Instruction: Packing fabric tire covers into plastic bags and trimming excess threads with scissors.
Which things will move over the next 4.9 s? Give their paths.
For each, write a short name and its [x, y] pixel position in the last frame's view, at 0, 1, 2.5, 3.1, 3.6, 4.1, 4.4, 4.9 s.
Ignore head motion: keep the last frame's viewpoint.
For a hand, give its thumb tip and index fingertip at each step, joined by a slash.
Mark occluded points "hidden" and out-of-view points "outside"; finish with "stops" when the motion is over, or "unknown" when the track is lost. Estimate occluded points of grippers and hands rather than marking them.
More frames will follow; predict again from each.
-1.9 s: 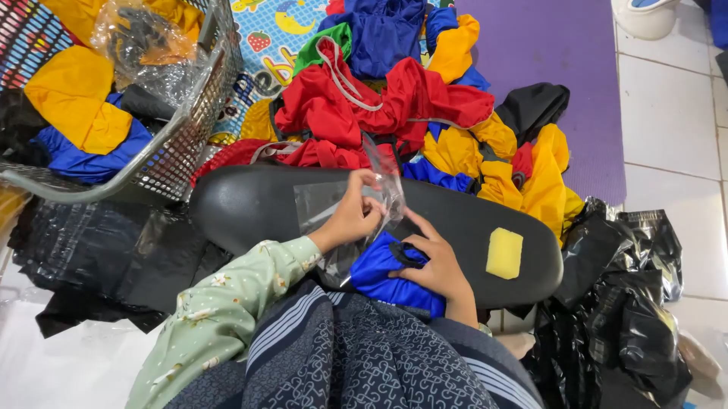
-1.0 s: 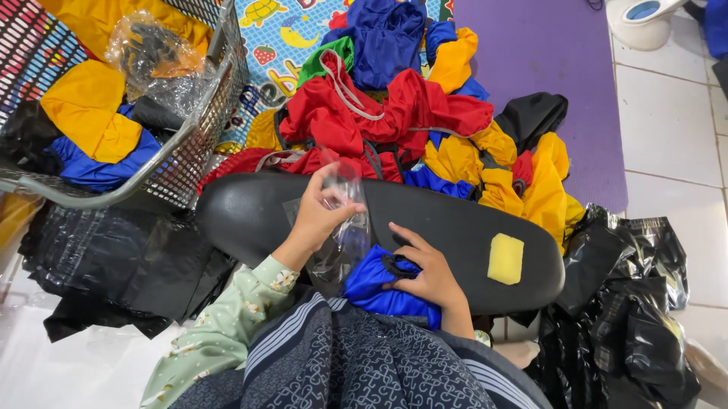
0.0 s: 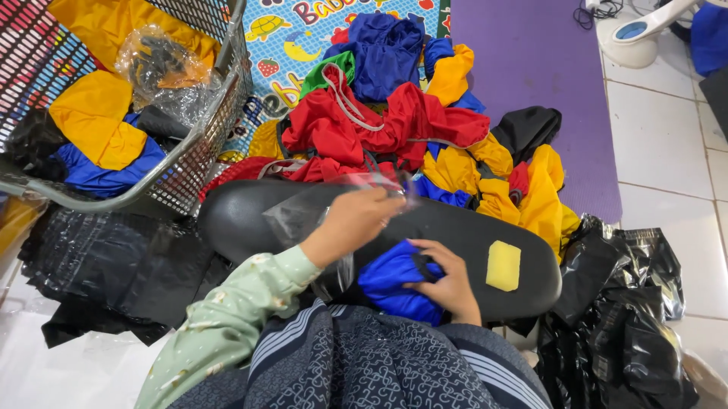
blue fabric tire cover: [398, 281] [389, 297] [404, 270] [434, 275] [410, 292] [396, 260] [392, 258] [399, 240]
clear plastic bag: [332, 216] [291, 201] [378, 214] [349, 205] [363, 209] [360, 205] [358, 205] [367, 207]
yellow sponge: [503, 266] [396, 209] [398, 147] stops
left hand: [393, 209]/[402, 204] [303, 182]/[280, 143] [343, 218]/[354, 209] [342, 235]/[336, 238] [361, 255]/[365, 255] [359, 254]/[374, 237] [361, 260]/[376, 241] [354, 256]/[372, 237]
right hand: [397, 284]/[414, 262] [389, 298]/[400, 273] [407, 269]/[406, 221] [454, 248]/[453, 223] [417, 254]/[403, 244] [426, 240]/[423, 224] [409, 249]/[408, 234] [398, 270]/[384, 250]

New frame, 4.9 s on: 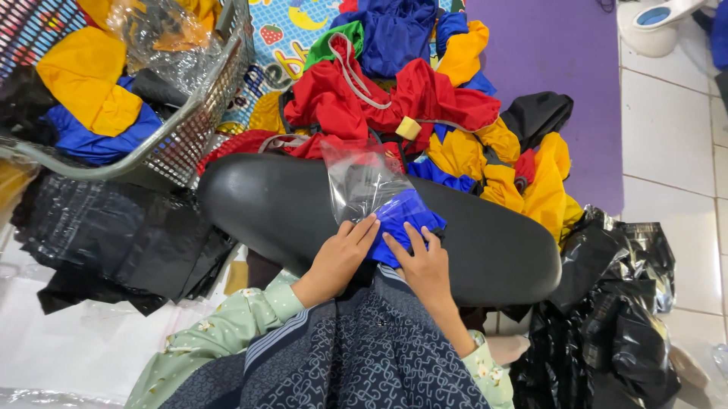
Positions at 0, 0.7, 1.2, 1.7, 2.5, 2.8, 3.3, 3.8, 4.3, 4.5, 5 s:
blue fabric tire cover: [403, 226] [394, 227] [368, 190] [358, 245] [362, 188] [358, 201] [356, 212] [359, 206] [353, 228] [350, 224] [343, 231]
clear plastic bag: [373, 191] [372, 197] [369, 194] [356, 225] [366, 218] [360, 226] [366, 242] [368, 236] [355, 245] [352, 245] [346, 251]
left hand: [357, 240]/[376, 222] [354, 241]/[371, 219] [356, 237]/[373, 219] [346, 298]/[371, 275] [348, 331]/[373, 302] [349, 321]/[374, 304] [320, 261]/[344, 245] [346, 265]/[353, 260] [338, 283]/[337, 248] [328, 276]/[339, 263] [301, 269]/[320, 252]
right hand: [400, 256]/[387, 235] [404, 264]/[388, 244] [373, 221]/[370, 212] [371, 294]/[369, 286] [351, 214]/[370, 221] [347, 225]/[360, 229] [396, 347]/[374, 344] [404, 273]/[403, 258] [389, 279]/[391, 243] [391, 275]/[379, 260] [383, 280]/[372, 259]

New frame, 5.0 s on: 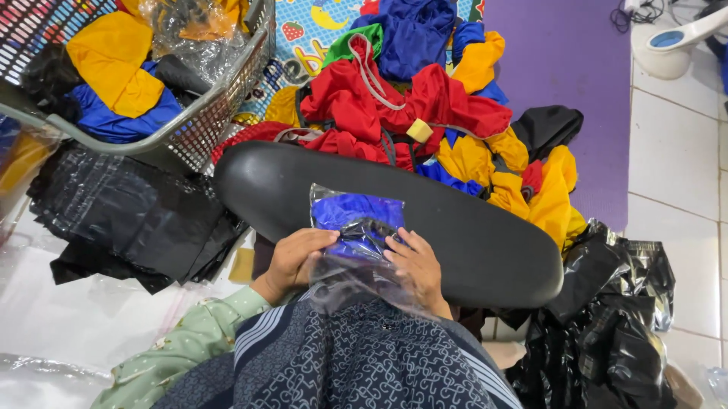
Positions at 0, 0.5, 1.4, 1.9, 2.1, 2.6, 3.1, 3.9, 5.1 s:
blue fabric tire cover: [359, 222] [359, 230] [365, 230] [365, 225] [369, 226] [395, 199] [388, 213] [382, 209] [379, 206]
clear plastic bag: [361, 241] [363, 217] [365, 214] [364, 210] [367, 210] [395, 201] [388, 217] [382, 209] [379, 206]
left hand: [318, 254]/[337, 240] [321, 214]/[323, 232] [377, 252]/[389, 220] [371, 234]/[370, 200] [371, 238]/[367, 200] [369, 204]/[366, 196] [355, 240]/[358, 236] [345, 210]/[347, 207] [353, 212]/[338, 174]
right hand: [395, 272]/[385, 252] [394, 227]/[385, 243] [401, 225]/[426, 201] [375, 215]/[399, 186] [376, 218]/[417, 187] [412, 218]/[422, 215] [412, 250]/[410, 253] [390, 217]/[399, 197] [360, 204]/[362, 178]

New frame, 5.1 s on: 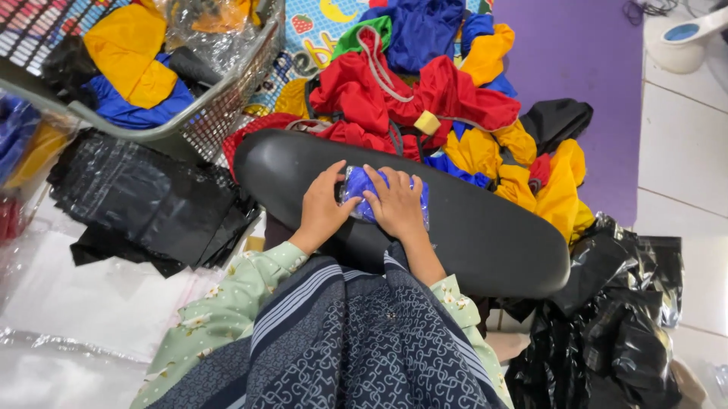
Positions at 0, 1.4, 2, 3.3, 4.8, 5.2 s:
blue fabric tire cover: [383, 194] [390, 206] [400, 209] [476, 218] [450, 224] [455, 234]
clear plastic bag: [383, 194] [392, 206] [402, 209] [478, 219] [447, 225] [455, 236]
black plastic mailer bag: [139, 193] [136, 193] [262, 189] [332, 208] [367, 202] [358, 205]
left hand: [358, 200]/[343, 162] [199, 220]/[198, 218] [326, 165]/[320, 169] [301, 182]/[289, 159] [374, 207]/[371, 214] [360, 193]/[356, 204]
right hand: [365, 192]/[367, 167] [392, 216]/[380, 197] [407, 222]/[394, 197] [461, 227]/[479, 226] [440, 251]/[466, 222] [449, 260]/[468, 214]

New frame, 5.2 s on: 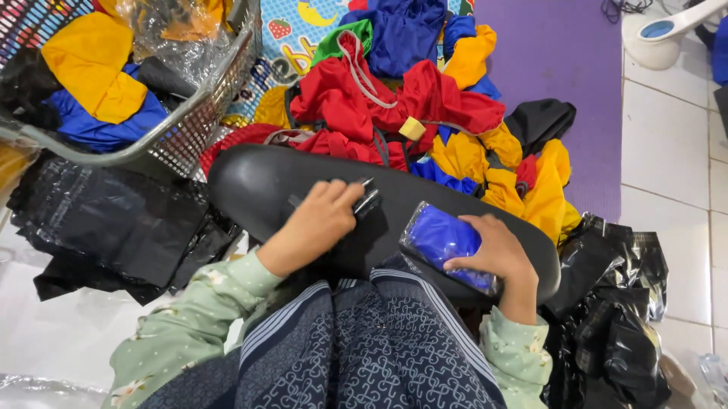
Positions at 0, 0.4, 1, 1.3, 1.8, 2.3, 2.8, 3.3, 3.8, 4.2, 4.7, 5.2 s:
blue fabric tire cover: [448, 243] [472, 245] [445, 215] [460, 205] [451, 241] [425, 232] [422, 225] [431, 204] [395, 239] [377, 215] [364, 213] [360, 209]
clear plastic bag: [448, 245] [472, 245] [443, 211] [459, 202] [451, 241] [425, 232] [422, 225] [434, 202] [395, 239] [377, 215] [364, 213] [360, 209]
black plastic mailer bag: [347, 222] [359, 211] [324, 212] [333, 189] [342, 192] [361, 172] [358, 176] [377, 168] [373, 172] [380, 167] stops
left hand: [349, 209]/[345, 221] [386, 222]/[383, 233] [383, 235]/[370, 229] [380, 199]/[391, 191] [389, 214]/[404, 202] [389, 232]/[418, 207] [379, 232]/[414, 204] [383, 213]/[420, 194] [356, 233]/[399, 213] [360, 212]/[395, 195] [369, 254]/[372, 237] [363, 248]/[371, 234]
right hand: [443, 271]/[460, 221] [457, 262]/[490, 234] [434, 234]/[469, 181] [443, 222]/[502, 173] [449, 247]/[491, 208] [420, 227]/[452, 210] [411, 266]/[414, 233] [390, 232]/[409, 210] [384, 270]/[377, 256] [378, 224]/[372, 215] [396, 228]/[383, 207] [389, 221]/[369, 210]

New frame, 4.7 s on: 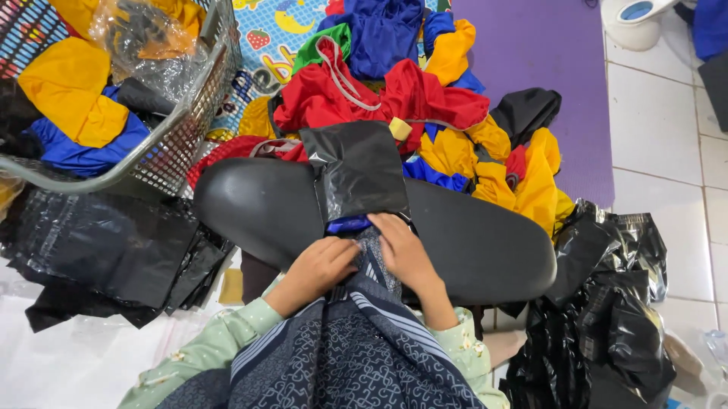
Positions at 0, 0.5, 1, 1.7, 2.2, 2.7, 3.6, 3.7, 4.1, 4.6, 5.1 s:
black plastic mailer bag: [358, 173] [357, 175] [355, 183] [366, 206] [360, 229] [365, 239] [365, 250] [366, 247] [365, 247] [365, 250] [367, 222]
left hand: [359, 264]/[359, 247] [353, 259]/[360, 244] [350, 265]/[353, 263] [358, 295]/[346, 297] [343, 308]/[351, 300] [332, 251]/[339, 233] [317, 236]/[317, 235] [320, 227]/[318, 229] [335, 269]/[349, 244] [328, 233]/[341, 217] [314, 213]/[326, 221]
right hand: [384, 236]/[369, 216] [377, 230]/[355, 220] [361, 235]/[362, 240] [364, 273]/[356, 277] [363, 310]/[346, 298] [416, 251]/[407, 230] [411, 236]/[407, 236] [409, 229]/[405, 230] [411, 232]/[403, 233] [407, 236]/[406, 228] [418, 216]/[413, 234]

